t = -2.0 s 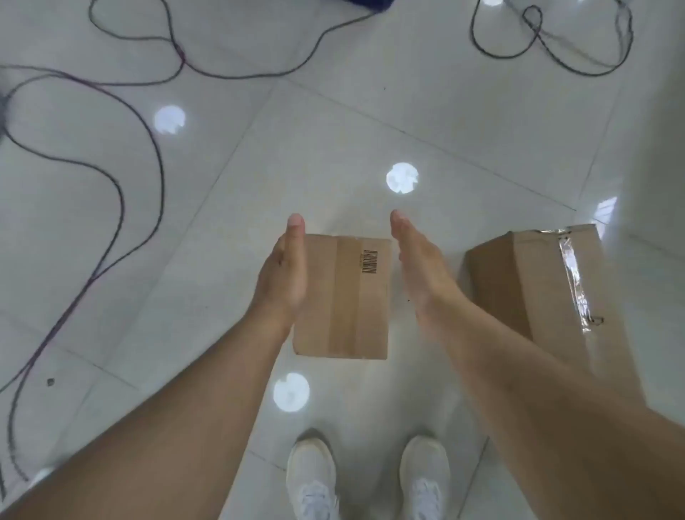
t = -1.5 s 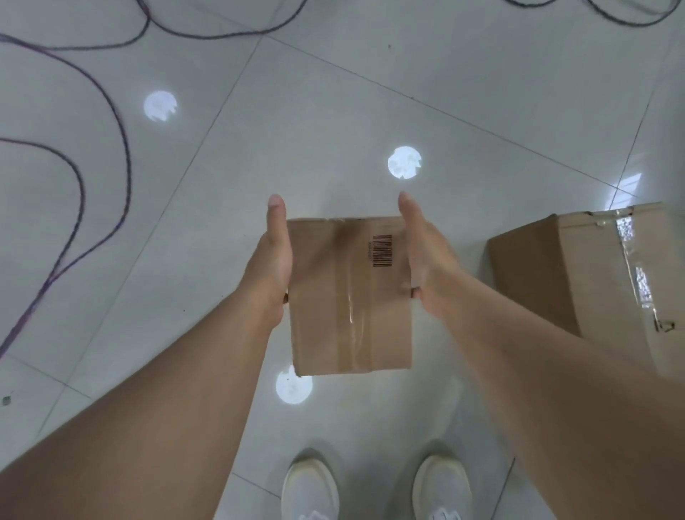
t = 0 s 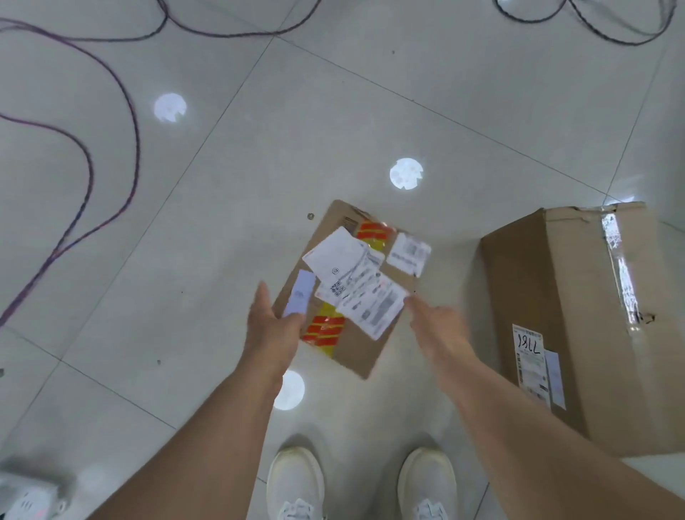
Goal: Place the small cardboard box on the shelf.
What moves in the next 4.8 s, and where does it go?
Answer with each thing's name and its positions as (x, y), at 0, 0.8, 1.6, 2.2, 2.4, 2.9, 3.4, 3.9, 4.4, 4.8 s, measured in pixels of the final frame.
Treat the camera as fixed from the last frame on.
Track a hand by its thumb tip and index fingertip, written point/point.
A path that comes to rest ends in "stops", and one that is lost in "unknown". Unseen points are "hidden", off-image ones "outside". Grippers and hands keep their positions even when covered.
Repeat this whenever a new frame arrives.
small cardboard box with red and yellow tape: (351, 287) (344, 295) (474, 294) hidden hidden hidden hidden hidden hidden hidden
left hand: (302, 313)/(267, 277) (278, 291)/(298, 300) (251, 328)/(306, 285) unknown
right hand: (408, 299)/(407, 324) (410, 289)/(396, 300) (661, 321)/(560, 291) unknown

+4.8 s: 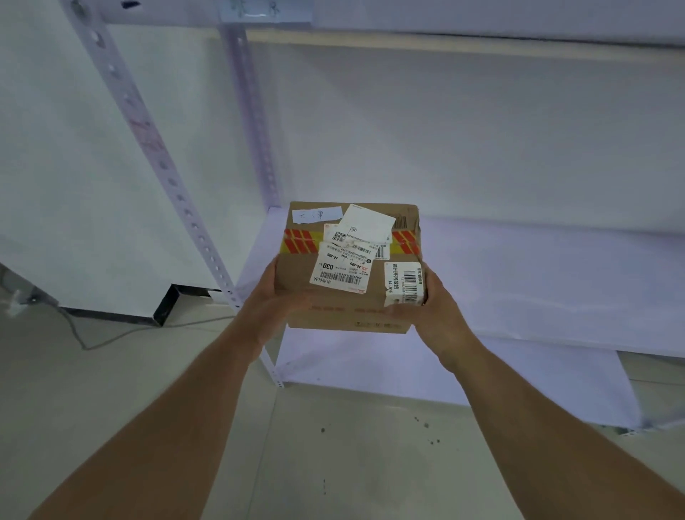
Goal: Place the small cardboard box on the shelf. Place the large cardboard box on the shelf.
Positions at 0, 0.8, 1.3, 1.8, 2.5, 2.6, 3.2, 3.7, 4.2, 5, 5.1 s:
small cardboard box with red and yellow tape: (350, 266) (349, 254) (348, 239) (347, 237) (320, 262) (320, 262) hidden hidden hidden hidden hidden
left hand: (318, 302)/(314, 262) (311, 288)/(301, 252) (315, 269)/(302, 246) (312, 275)/(282, 236) (162, 414)/(154, 396) (98, 456)/(92, 435) outside outside outside outside outside
right hand: (391, 321)/(393, 276) (390, 293)/(390, 263) (386, 277)/(391, 250) (387, 277)/(392, 254) (249, 368)/(262, 351) (193, 393)/(207, 380) outside outside outside outside outside

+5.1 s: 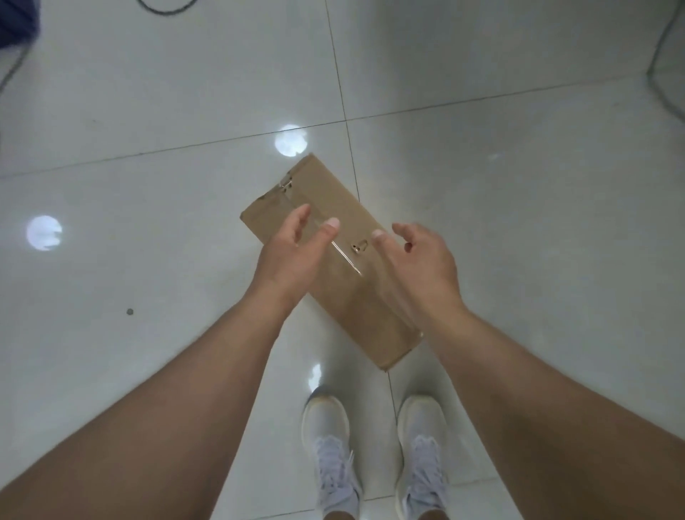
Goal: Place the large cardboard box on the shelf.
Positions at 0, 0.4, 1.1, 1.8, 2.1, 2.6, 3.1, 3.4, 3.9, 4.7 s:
large cardboard box with white label: (338, 262) (341, 262) (342, 266) (372, 249) (363, 285) (372, 284) (380, 245) (372, 279) (372, 244) (375, 240)
left hand: (334, 215)/(309, 196) (330, 174)/(310, 159) (337, 189)/(310, 180) (281, 234)/(275, 211) (281, 250)/(262, 247) (297, 202)/(281, 228) (280, 243)/(283, 223) (275, 206)/(276, 244) (264, 291)/(272, 254) (279, 250)/(275, 242)
right hand: (376, 227)/(389, 222) (399, 228)/(416, 226) (429, 274)/(459, 297) (473, 293)/(483, 287) (465, 295)/(486, 299) (491, 249)/(504, 290) (509, 291)/(497, 279) (515, 239)/(491, 280) (479, 268)/(466, 273) (478, 265)/(478, 265)

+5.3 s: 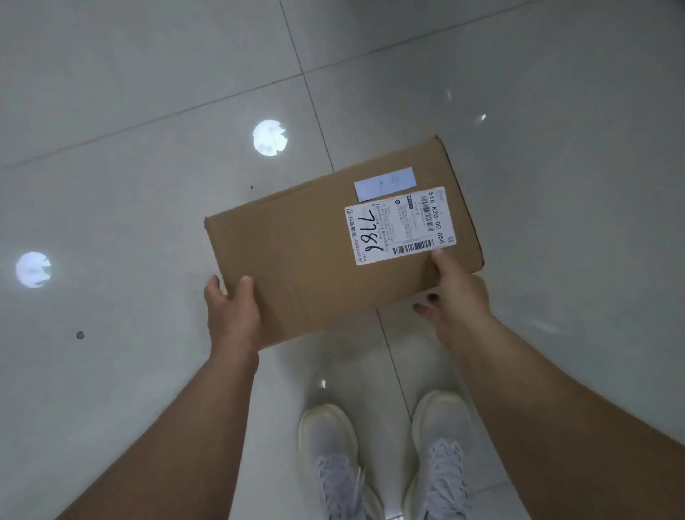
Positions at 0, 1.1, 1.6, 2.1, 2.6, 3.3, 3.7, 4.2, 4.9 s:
large cardboard box with white label: (342, 242) (334, 248) (346, 224) (356, 225) (402, 110) hidden hidden hidden hidden
left hand: (244, 275)/(216, 273) (268, 267)/(240, 273) (244, 238)/(191, 238) (219, 237)/(265, 243) (111, 155)/(214, 143) unknown
right hand: (428, 253)/(439, 261) (431, 245)/(480, 236) (453, 223)/(476, 228) (488, 228)/(474, 244) outside/(610, 139) unknown

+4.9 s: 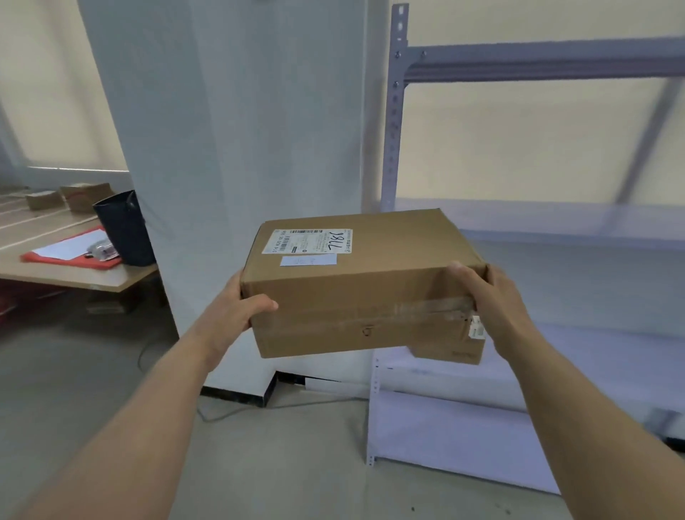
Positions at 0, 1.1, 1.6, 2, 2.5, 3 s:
large cardboard box with white label: (362, 282) (516, 199) (491, 188) (482, 193) (478, 188) (480, 184)
left hand: (278, 299)/(274, 265) (478, 183)/(445, 175) (455, 183)/(428, 170) (436, 209)/(413, 183) (437, 202)/(413, 180) (443, 194)/(415, 170)
right hand: (452, 262)/(457, 269) (594, 181)/(592, 190) (550, 175)/(557, 178) (535, 207)/(550, 190) (528, 200)/(542, 187) (529, 197)/(559, 179)

